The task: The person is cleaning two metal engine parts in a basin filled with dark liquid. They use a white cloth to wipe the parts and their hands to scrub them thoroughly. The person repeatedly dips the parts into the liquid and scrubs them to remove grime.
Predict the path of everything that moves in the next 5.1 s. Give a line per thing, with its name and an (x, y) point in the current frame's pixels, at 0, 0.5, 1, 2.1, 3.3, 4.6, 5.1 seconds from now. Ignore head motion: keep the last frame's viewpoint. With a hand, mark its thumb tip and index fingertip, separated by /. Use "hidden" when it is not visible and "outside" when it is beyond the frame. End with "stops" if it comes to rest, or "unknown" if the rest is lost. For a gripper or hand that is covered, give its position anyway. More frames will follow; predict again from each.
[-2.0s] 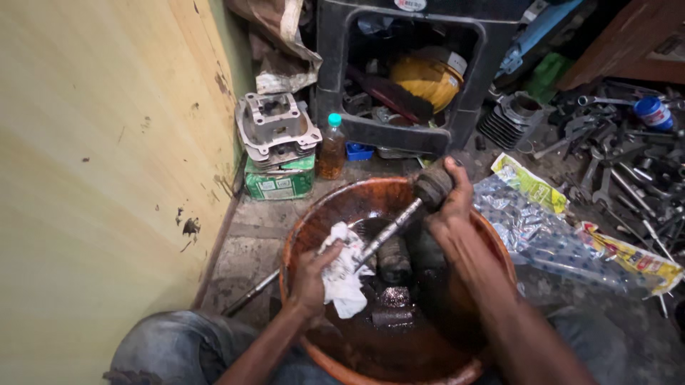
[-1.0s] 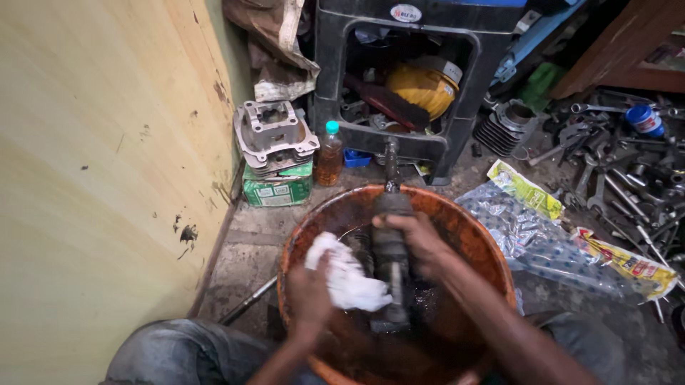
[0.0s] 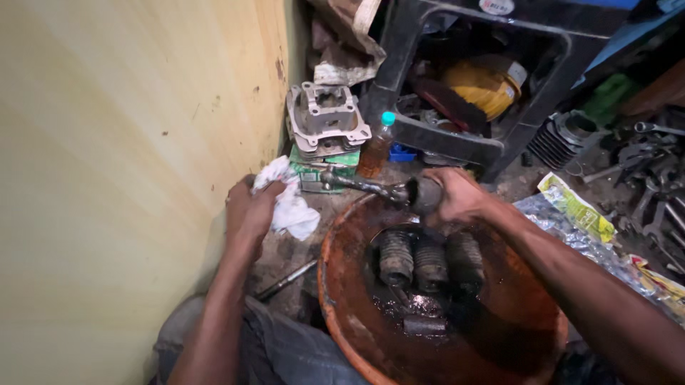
metal axle shaft with rubber boot: (417, 195) (445, 190) (457, 213) (461, 178) (398, 187) (378, 180) (398, 190)
stained white cloth: (287, 201) (294, 212) (414, 309) (343, 228) (316, 221) (321, 203) (410, 210)
left hand: (280, 182)/(265, 179) (289, 183)/(297, 186) (428, 304)/(408, 294) (337, 234)/(330, 222) (307, 224)/(301, 218) (316, 217)/(305, 197) (381, 187)/(397, 195)
right hand: (435, 221)/(421, 178) (440, 215)/(432, 196) (454, 226)/(437, 205) (492, 201)/(452, 147) (436, 202)/(449, 176) (435, 208)/(435, 179) (443, 272)/(445, 200)

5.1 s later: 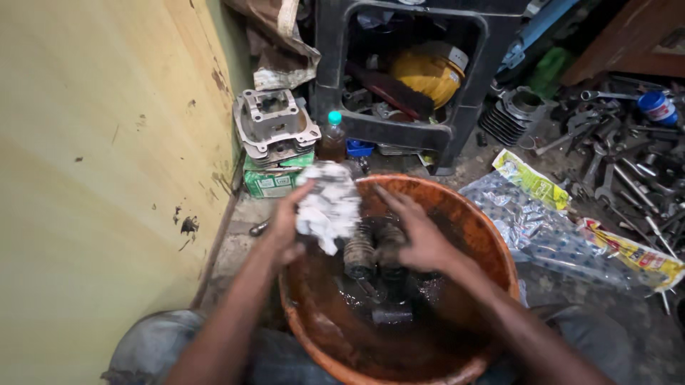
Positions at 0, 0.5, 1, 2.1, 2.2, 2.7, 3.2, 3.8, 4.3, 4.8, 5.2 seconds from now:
stained white cloth: (327, 203) (348, 207) (397, 208) (352, 209) (345, 210) (250, 263) stops
ribbed black rubber boot: (424, 242) (424, 242) (424, 242) (424, 242) (424, 242) (422, 233) (369, 233) (308, 226) (305, 220) (335, 240) (335, 263)
ribbed black rubber boot: (391, 251) (391, 251) (391, 251) (391, 251) (391, 251) (391, 251) (391, 251) (391, 251) (390, 253) (395, 224) (400, 245)
orange plastic basin: (399, 281) (399, 281) (399, 281) (399, 281) (399, 281) (399, 281) (399, 281) (397, 281) (379, 283) stops
left hand: (312, 181)/(331, 187) (332, 185)/(345, 192) (315, 183)/(381, 197) (325, 183)/(324, 183) (321, 171)/(311, 170) (274, 217)/(259, 190) (365, 210)/(373, 211) (311, 201)/(317, 208) (308, 195)/(300, 187) (348, 224)/(308, 206) (355, 261)/(314, 221)
right hand: (382, 257)/(379, 188) (362, 262)/(364, 241) (393, 194)/(393, 176) (351, 212)/(362, 178) (357, 223)/(368, 186) (423, 242)/(425, 209) (395, 223)/(403, 202) (449, 229)/(462, 177) (389, 270)/(393, 219) (400, 250)/(400, 198) (411, 263)/(402, 213)

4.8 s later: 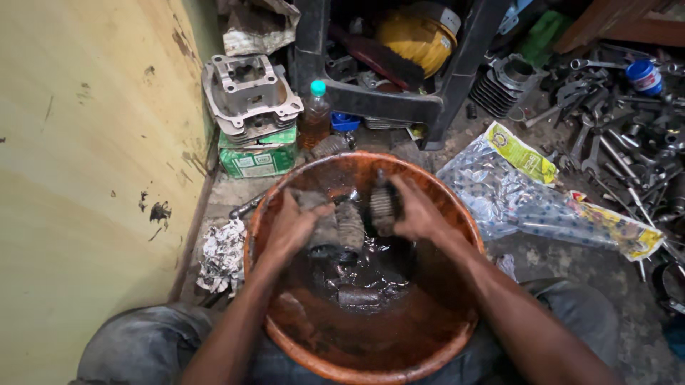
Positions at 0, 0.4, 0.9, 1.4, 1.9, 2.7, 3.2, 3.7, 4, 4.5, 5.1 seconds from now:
ribbed black rubber boot: (320, 226) (321, 248) (310, 268) stops
ribbed black rubber boot: (383, 206) (388, 229) (372, 223) (343, 212) (346, 214) (348, 215) (351, 216) (357, 214) (351, 217) (339, 223) (337, 226)
left hand: (334, 207)/(292, 188) (343, 245)/(298, 204) (343, 189)/(339, 205) (331, 190)/(326, 190) (345, 204)/(351, 196) (348, 219)/(345, 209) (349, 210)/(333, 209) (373, 242)/(360, 181) (374, 237)/(366, 183) (363, 251)/(363, 207) (332, 250)/(343, 197)
right hand: (389, 232)/(389, 178) (400, 246)/(390, 193) (382, 215)/(371, 201) (368, 224)/(364, 188) (370, 219)/(365, 190) (371, 222)/(364, 194) (371, 221)/(366, 184) (378, 209)/(367, 189) (373, 215)/(369, 192) (401, 232)/(363, 216) (392, 197)/(348, 208)

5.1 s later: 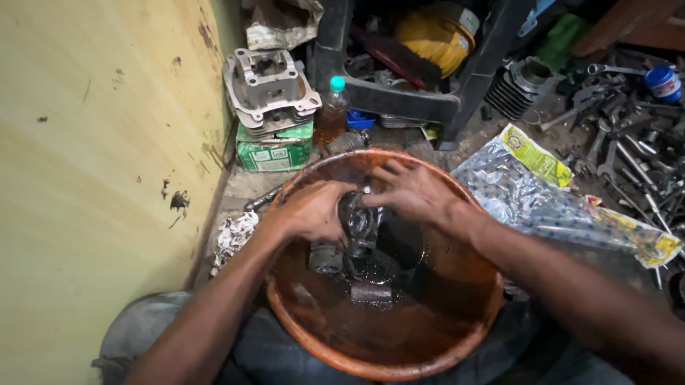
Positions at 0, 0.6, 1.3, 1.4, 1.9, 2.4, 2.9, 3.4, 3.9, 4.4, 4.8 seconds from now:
ribbed black rubber boot: (354, 214) (349, 208) (350, 204) (348, 204) (338, 190) (339, 183) (335, 191) (336, 187) (331, 173) (336, 181) (339, 191)
left hand: (344, 242)/(354, 190) (329, 219)/(339, 176) (328, 223)/(333, 177) (327, 218)/(334, 175) (328, 211)/(327, 170) (334, 222)/(326, 158) (334, 208)/(317, 162) (316, 181)/(321, 154) (329, 203)/(312, 149) (348, 197)/(322, 157) (346, 211)/(329, 167)
right hand: (403, 192)/(359, 202) (372, 251)/(355, 200) (400, 228)/(360, 198) (398, 222)/(362, 197) (365, 259)/(366, 196) (364, 248)/(363, 196) (391, 236)/(369, 197) (359, 261)/(348, 211) (379, 237)/(375, 185) (500, 183)/(489, 154) (489, 206)/(489, 191)

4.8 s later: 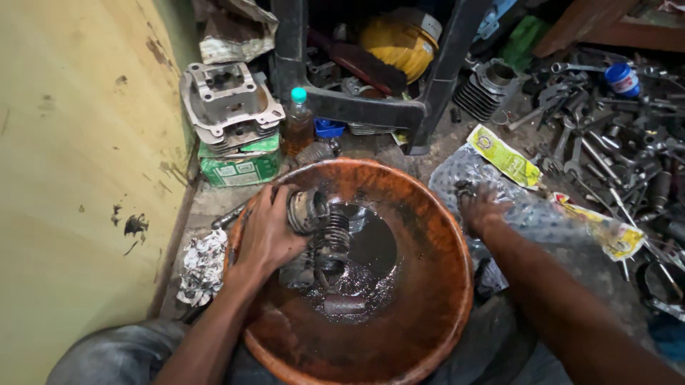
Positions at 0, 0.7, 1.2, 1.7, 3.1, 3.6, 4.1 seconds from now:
ribbed black rubber boot: (305, 211) (316, 214) (317, 231) (322, 227) (316, 241) (306, 214) (309, 220)
left hand: (314, 230)/(294, 187) (330, 236)/(312, 189) (325, 261)/(323, 207) (316, 245)/(318, 201) (320, 270)/(318, 224) (306, 231)/(294, 188) (301, 237)/(295, 192)
right hand: (463, 209)/(463, 194) (443, 186)/(441, 153) (371, 221)/(331, 219) (364, 263)/(340, 224) (362, 252)/(333, 243) (349, 263)/(334, 223) (357, 258)/(331, 230)

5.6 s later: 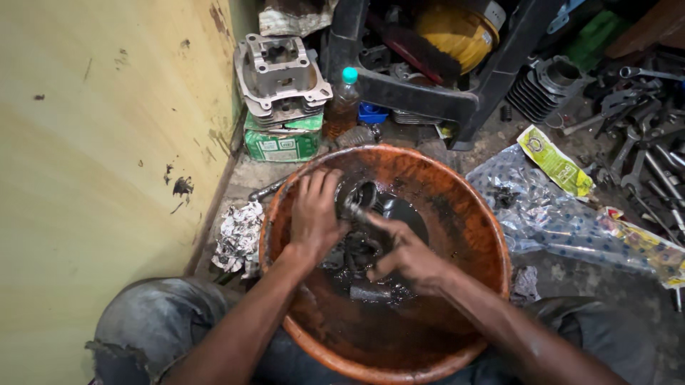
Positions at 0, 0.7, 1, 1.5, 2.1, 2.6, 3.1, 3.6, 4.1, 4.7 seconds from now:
ribbed black rubber boot: (355, 199) (342, 188) (351, 199) (356, 217) (343, 252) (339, 273) (338, 246) (343, 235) (344, 234) (344, 250)
left hand: (345, 219)/(338, 172) (343, 210)/(326, 165) (348, 216)/(343, 173) (351, 229)/(358, 206) (316, 265)/(353, 236) (326, 264)/(354, 263) (322, 254)/(348, 232) (326, 252)/(349, 233) (315, 257)/(342, 237) (318, 269)/(352, 245)
right hand: (377, 273)/(359, 217) (399, 249)/(382, 205) (398, 241)/(385, 193) (402, 247)/(372, 240) (411, 230)/(356, 248) (392, 227)/(356, 250) (398, 260)/(362, 229) (395, 257)/(368, 211) (423, 257)/(376, 231) (392, 238)/(359, 236)

